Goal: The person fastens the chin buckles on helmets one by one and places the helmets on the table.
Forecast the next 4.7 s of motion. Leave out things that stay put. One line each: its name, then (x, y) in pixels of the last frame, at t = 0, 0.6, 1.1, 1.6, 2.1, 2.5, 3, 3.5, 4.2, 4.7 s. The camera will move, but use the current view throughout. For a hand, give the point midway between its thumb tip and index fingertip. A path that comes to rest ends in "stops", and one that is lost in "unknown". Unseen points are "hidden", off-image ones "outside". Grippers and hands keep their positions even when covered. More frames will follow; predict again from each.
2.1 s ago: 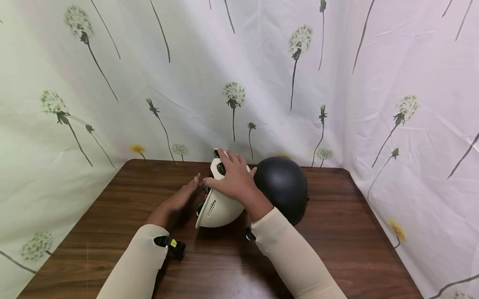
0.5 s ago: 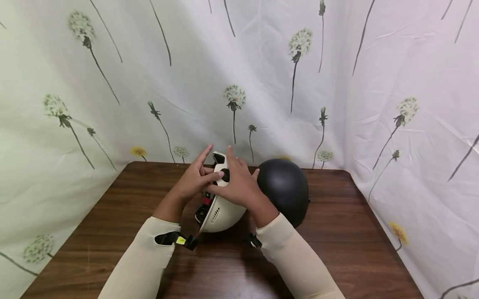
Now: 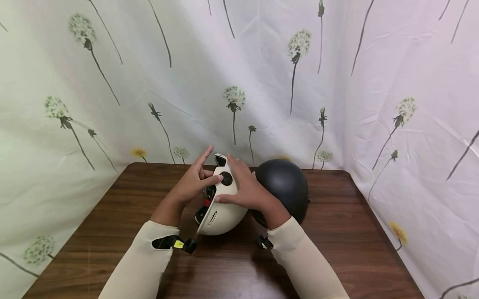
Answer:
cream helmet: (226, 198) (224, 196) (221, 193) (215, 193) (211, 192) stops
left hand: (208, 160) (200, 162) (189, 165) (178, 164) (170, 168) (168, 167) (181, 170) (200, 181) (206, 182) (203, 183)
right hand: (212, 174) (218, 176) (223, 172) (223, 175) (222, 179) stops

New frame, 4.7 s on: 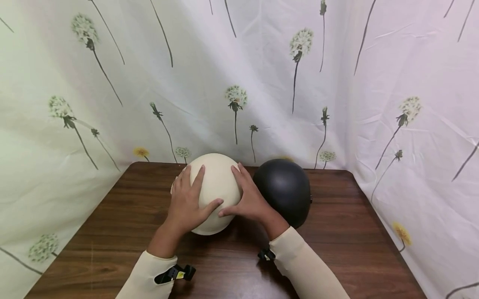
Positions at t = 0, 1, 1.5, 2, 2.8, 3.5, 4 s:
left hand: (204, 183) (201, 185) (197, 184) (193, 185) (192, 185) (197, 185) (199, 185)

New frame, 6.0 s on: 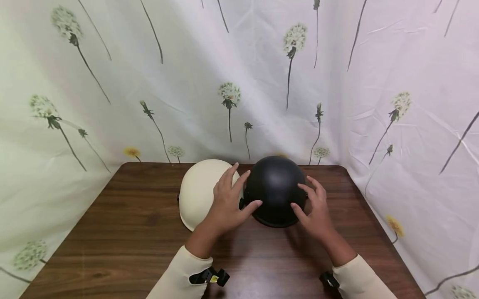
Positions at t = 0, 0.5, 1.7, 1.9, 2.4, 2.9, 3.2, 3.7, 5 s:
black helmet: (275, 191) (275, 191) (275, 191) (275, 191) (275, 191) (276, 191) (276, 192) (277, 192) (293, 193)
left hand: (245, 188) (258, 192) (247, 191) (248, 191) (255, 191) (259, 191) (259, 193) (262, 198) (272, 206)

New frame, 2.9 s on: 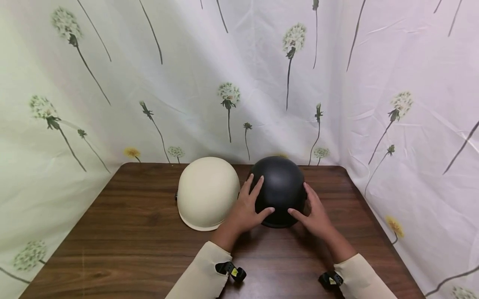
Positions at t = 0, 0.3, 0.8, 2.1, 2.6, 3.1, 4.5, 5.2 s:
black helmet: (275, 191) (276, 192) (276, 192) (292, 193) (292, 192) (290, 192) (286, 195) (295, 194)
left hand: (258, 192) (259, 194) (262, 198) (271, 206) (268, 205) (269, 203) (273, 201) (273, 205)
right hand: (287, 195) (287, 196) (286, 197) (290, 194) (285, 198) (283, 197) (295, 195) (280, 202)

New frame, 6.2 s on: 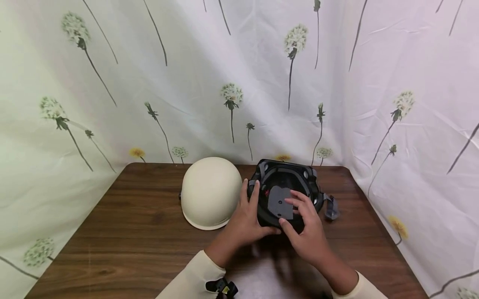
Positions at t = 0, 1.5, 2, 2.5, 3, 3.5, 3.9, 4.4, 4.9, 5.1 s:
left hand: (259, 203) (265, 208) (263, 194) (265, 187) (264, 183) (262, 183) (263, 185) (262, 189) (260, 192) (260, 194)
right hand: (272, 209) (296, 200) (311, 195) (317, 193) (326, 192) (328, 198) (326, 200) (324, 202) (321, 202) (320, 203)

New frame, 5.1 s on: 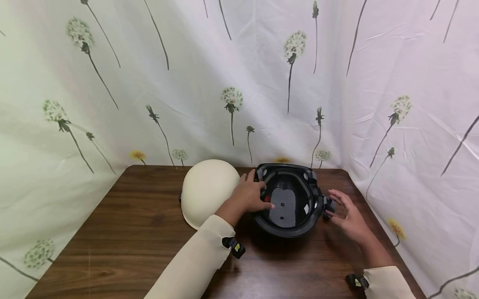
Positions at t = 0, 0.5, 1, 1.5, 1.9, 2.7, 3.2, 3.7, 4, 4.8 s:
left hand: (260, 196) (256, 197) (256, 195) (255, 193) (255, 192) (253, 186) stops
right hand: (320, 205) (320, 202) (322, 202) (324, 197) (322, 192) (343, 177) (357, 172) (355, 175) (344, 184) (349, 181)

